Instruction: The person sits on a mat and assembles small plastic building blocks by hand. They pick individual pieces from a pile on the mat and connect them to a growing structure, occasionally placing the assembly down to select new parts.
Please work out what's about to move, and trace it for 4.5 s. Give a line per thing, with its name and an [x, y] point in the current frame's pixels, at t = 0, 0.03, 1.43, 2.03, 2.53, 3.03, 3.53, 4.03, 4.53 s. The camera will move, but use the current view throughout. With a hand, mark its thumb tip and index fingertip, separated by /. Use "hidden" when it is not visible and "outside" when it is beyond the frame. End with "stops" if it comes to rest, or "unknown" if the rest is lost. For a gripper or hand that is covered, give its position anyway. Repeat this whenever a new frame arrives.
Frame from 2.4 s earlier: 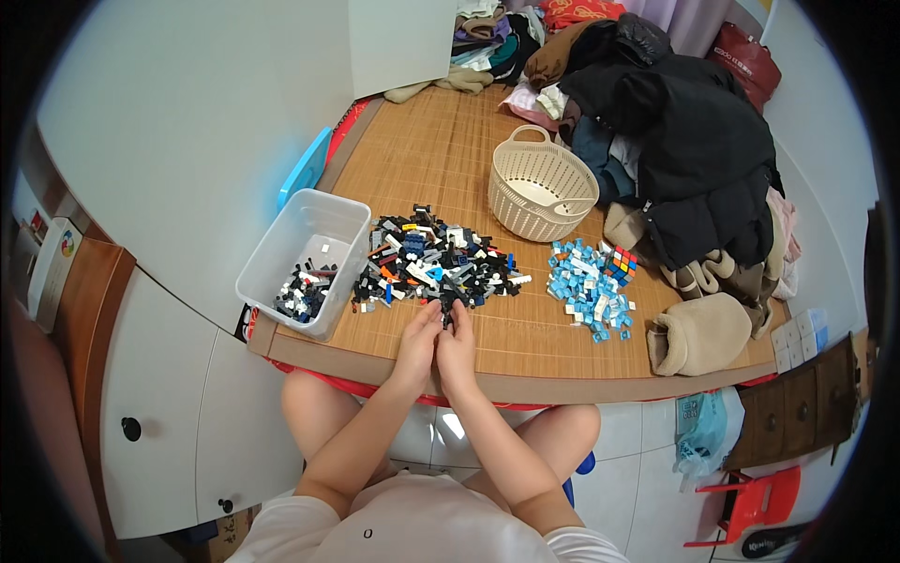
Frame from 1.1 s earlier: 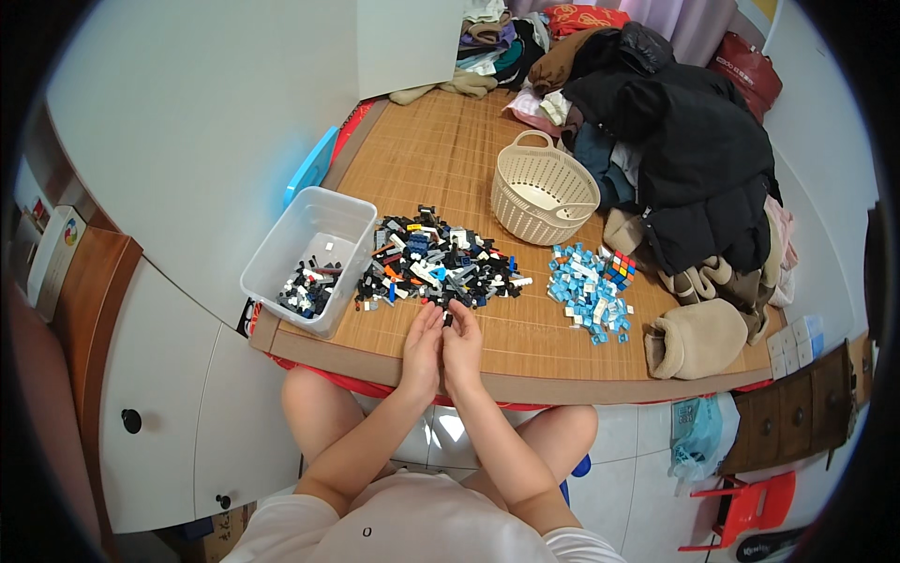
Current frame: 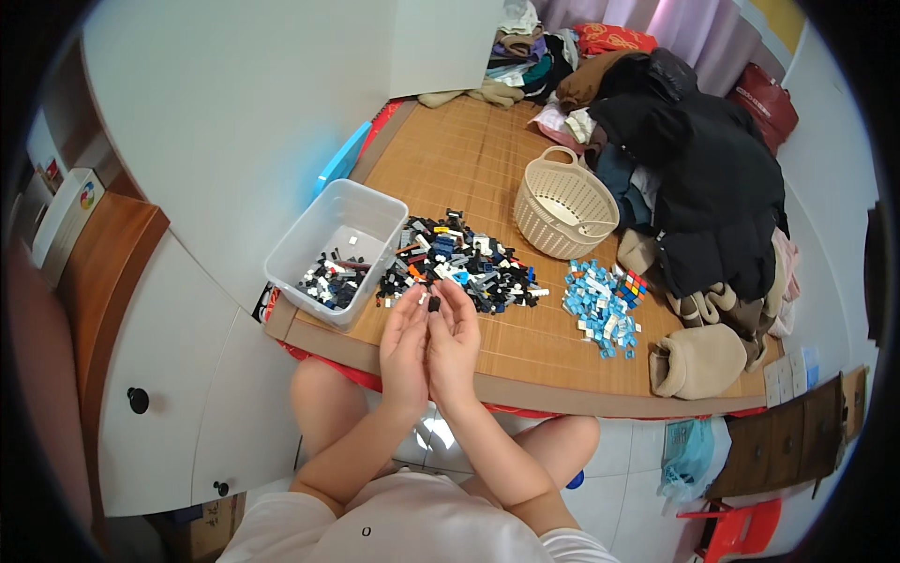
left hand: [422, 317]/[419, 287] [414, 315]/[410, 284] [413, 321]/[413, 293] [436, 326]/[435, 309] [455, 313]/[455, 301] [456, 322]/[455, 308] [456, 329]/[456, 314] [458, 335]/[460, 314] [449, 326]/[448, 297]
right hand: [435, 311]/[445, 283] [428, 308]/[438, 280] [453, 362]/[469, 334] [467, 335]/[482, 312] [459, 326]/[473, 302] [457, 335]/[471, 308] [461, 339]/[470, 316] [463, 343]/[471, 318] [455, 334]/[466, 299]

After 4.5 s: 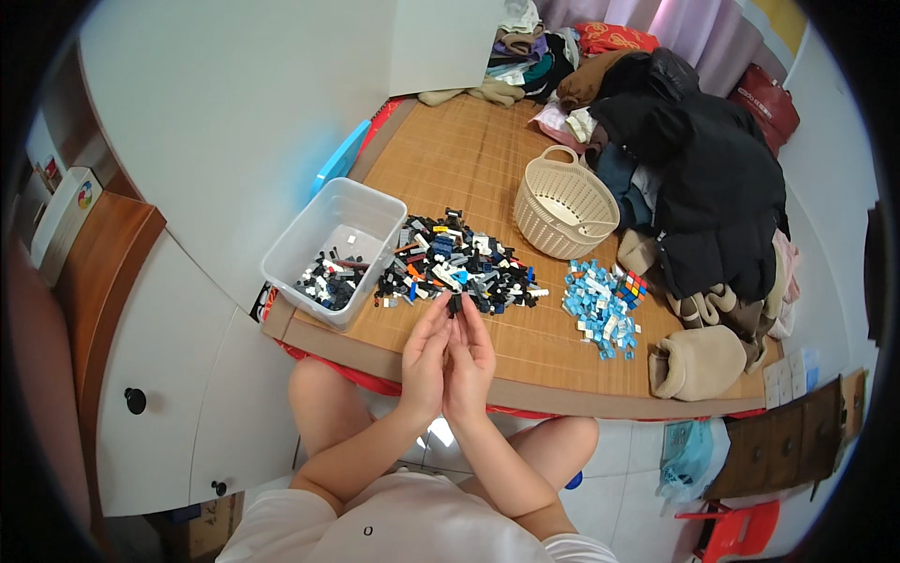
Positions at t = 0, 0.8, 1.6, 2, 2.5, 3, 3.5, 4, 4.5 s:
small bunch of black blocks: [453, 305] [335, 275] hidden hidden hidden hidden hidden hidden hidden
blue brick with small pieces: [412, 293] [412, 293] [412, 293] [412, 293] [454, 322] stops
left hand: [446, 328]/[446, 298] [326, 300]/[325, 263] [405, 336]/[392, 307] [394, 310]/[381, 288] [444, 326]/[443, 304] [397, 311]/[385, 282] [431, 319]/[425, 291] [430, 336]/[430, 307] [447, 343]/[444, 321]
right hand: [452, 336]/[463, 301] [344, 307]/[344, 262] [456, 360]/[473, 331] [448, 353]/[465, 325] [456, 349]/[469, 323] [453, 349]/[466, 322] [452, 344]/[466, 317] [464, 355]/[477, 327] [447, 347]/[462, 323]

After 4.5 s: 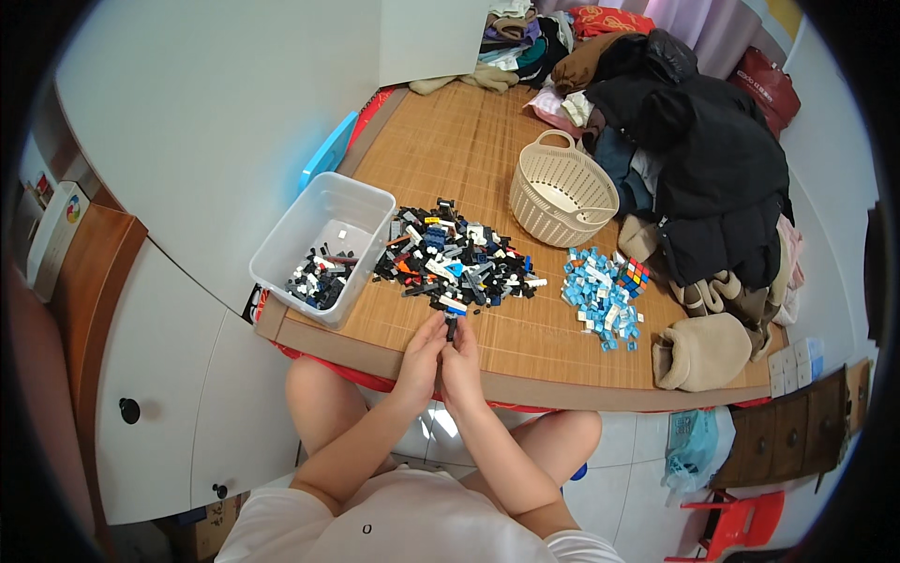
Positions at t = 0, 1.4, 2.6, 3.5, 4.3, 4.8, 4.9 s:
small bunch of dark blocks: [450, 328] [451, 321] [341, 274] hidden hidden hidden hidden
left hand: [442, 338]/[440, 315] [441, 336]/[442, 311] [322, 308]/[323, 267] [430, 321]/[430, 299] [443, 327]/[434, 301] stops
right hand: [443, 342]/[458, 317] [449, 339]/[459, 310] [352, 318]/[355, 271] [444, 344]/[466, 314] [448, 336]/[473, 313] [450, 341]/[484, 318] [450, 342]/[487, 318]

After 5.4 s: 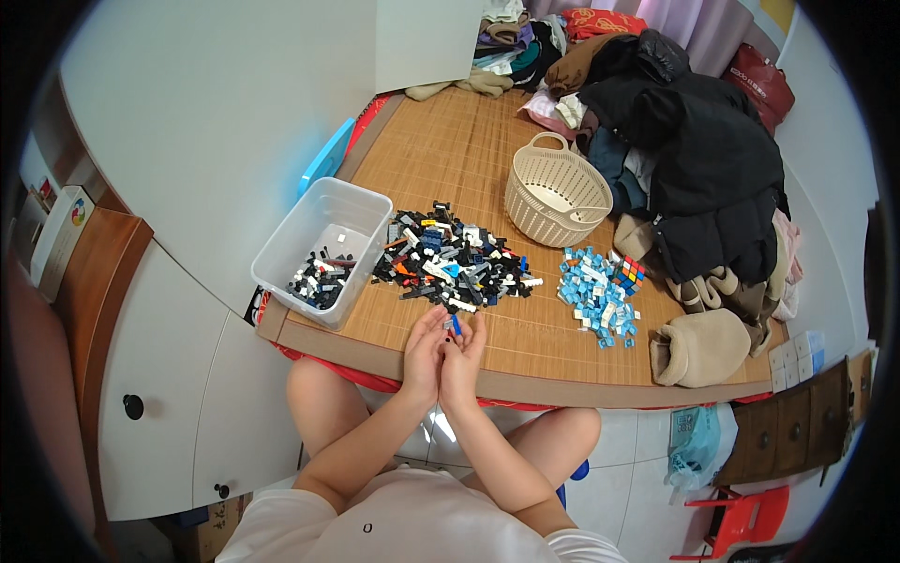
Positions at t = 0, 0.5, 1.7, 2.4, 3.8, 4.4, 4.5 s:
blue brick with small pieces: [456, 325] [453, 322] [330, 259] [323, 294] stops
left hand: [439, 328]/[443, 309] [434, 325]/[437, 306] [295, 283]/[295, 254] [355, 296]/[361, 269] [449, 324]/[451, 306] stops
right hand: [447, 340]/[475, 316] [448, 342]/[465, 311] [322, 282]/[329, 250] [406, 316]/[412, 283] [450, 331]/[464, 307] stops

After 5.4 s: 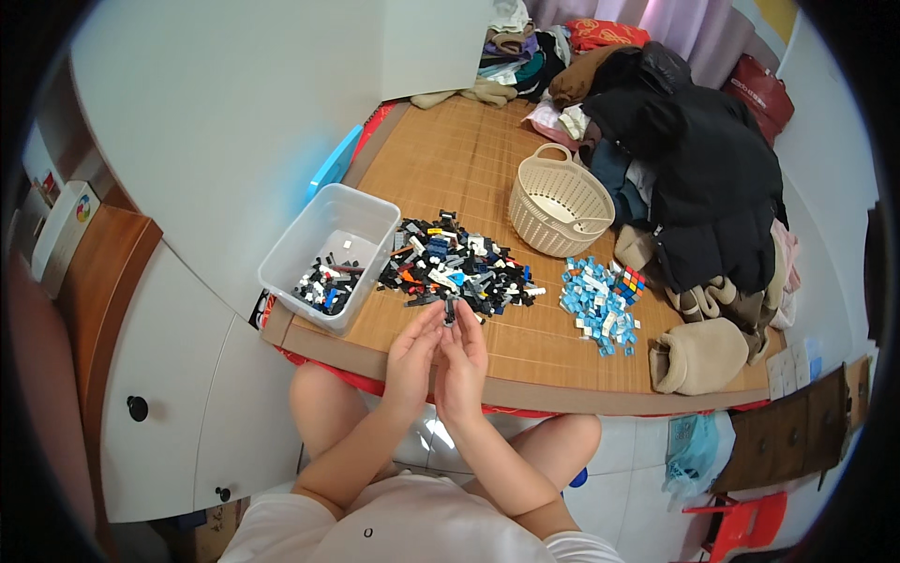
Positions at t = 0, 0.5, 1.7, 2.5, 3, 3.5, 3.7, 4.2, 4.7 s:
small bunch of gray and black blocks: [450, 310] [336, 279] hidden hidden hidden hidden hidden hidden hidden
long dark gray plate with black blocks: hidden hidden hidden hidden [458, 360] [457, 344] [458, 345] [455, 346] [449, 335]
left hand: [434, 332]/[439, 306] [326, 311]/[327, 277] [400, 311]/[388, 286] [437, 315]/[428, 290] [425, 341]/[427, 312] [384, 341]/[377, 310] [401, 337]/[398, 307] [432, 335]/[433, 307] [442, 345]/[442, 320]
right hand: [445, 337]/[461, 302] [344, 308]/[351, 267] [480, 347]/[499, 321] [466, 332]/[482, 306] [472, 374]/[492, 342] [453, 369]/[468, 339] [455, 368]/[468, 338] [455, 363]/[475, 333] [444, 354]/[461, 327]

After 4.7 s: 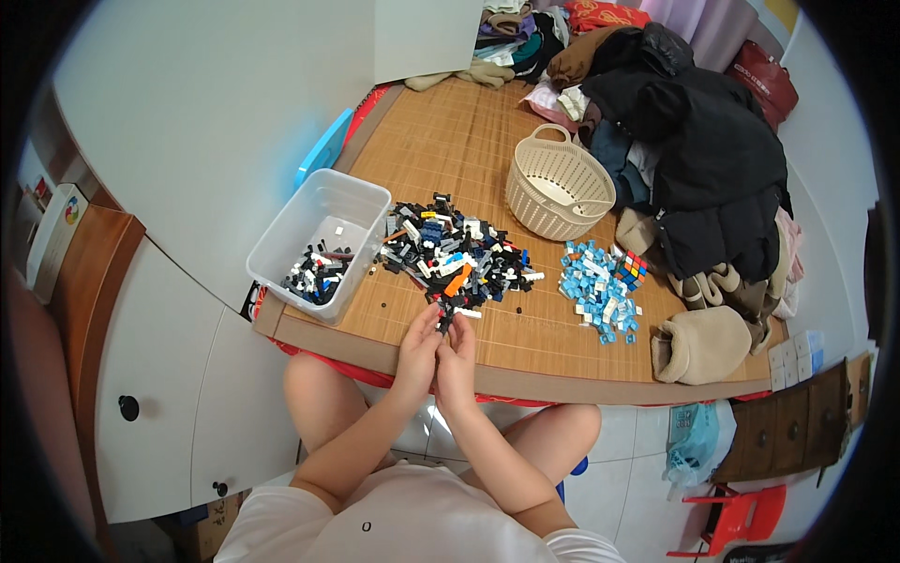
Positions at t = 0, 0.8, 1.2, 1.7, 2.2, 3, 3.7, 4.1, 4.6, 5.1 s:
long dark gray plate with black blocks: [444, 322] [442, 325] [445, 325] [442, 325] [446, 320] [448, 326] [331, 269] hidden hidden hidden
left hand: [437, 332]/[437, 306] [438, 340]/[436, 315] [438, 335]/[437, 312] [432, 336]/[431, 312] [439, 331]/[440, 311] [436, 336]/[436, 313] [319, 303]/[315, 263] [306, 303]/[300, 262] [400, 329]/[397, 299] [414, 324]/[409, 300]
right hand: [439, 341]/[457, 314] [441, 345]/[452, 315] [442, 341]/[455, 312] [439, 342]/[453, 313] [442, 337]/[453, 311] [444, 345]/[453, 313] [331, 295]/[338, 259] [329, 300]/[335, 256] [428, 341]/[443, 309] [441, 340]/[460, 311]

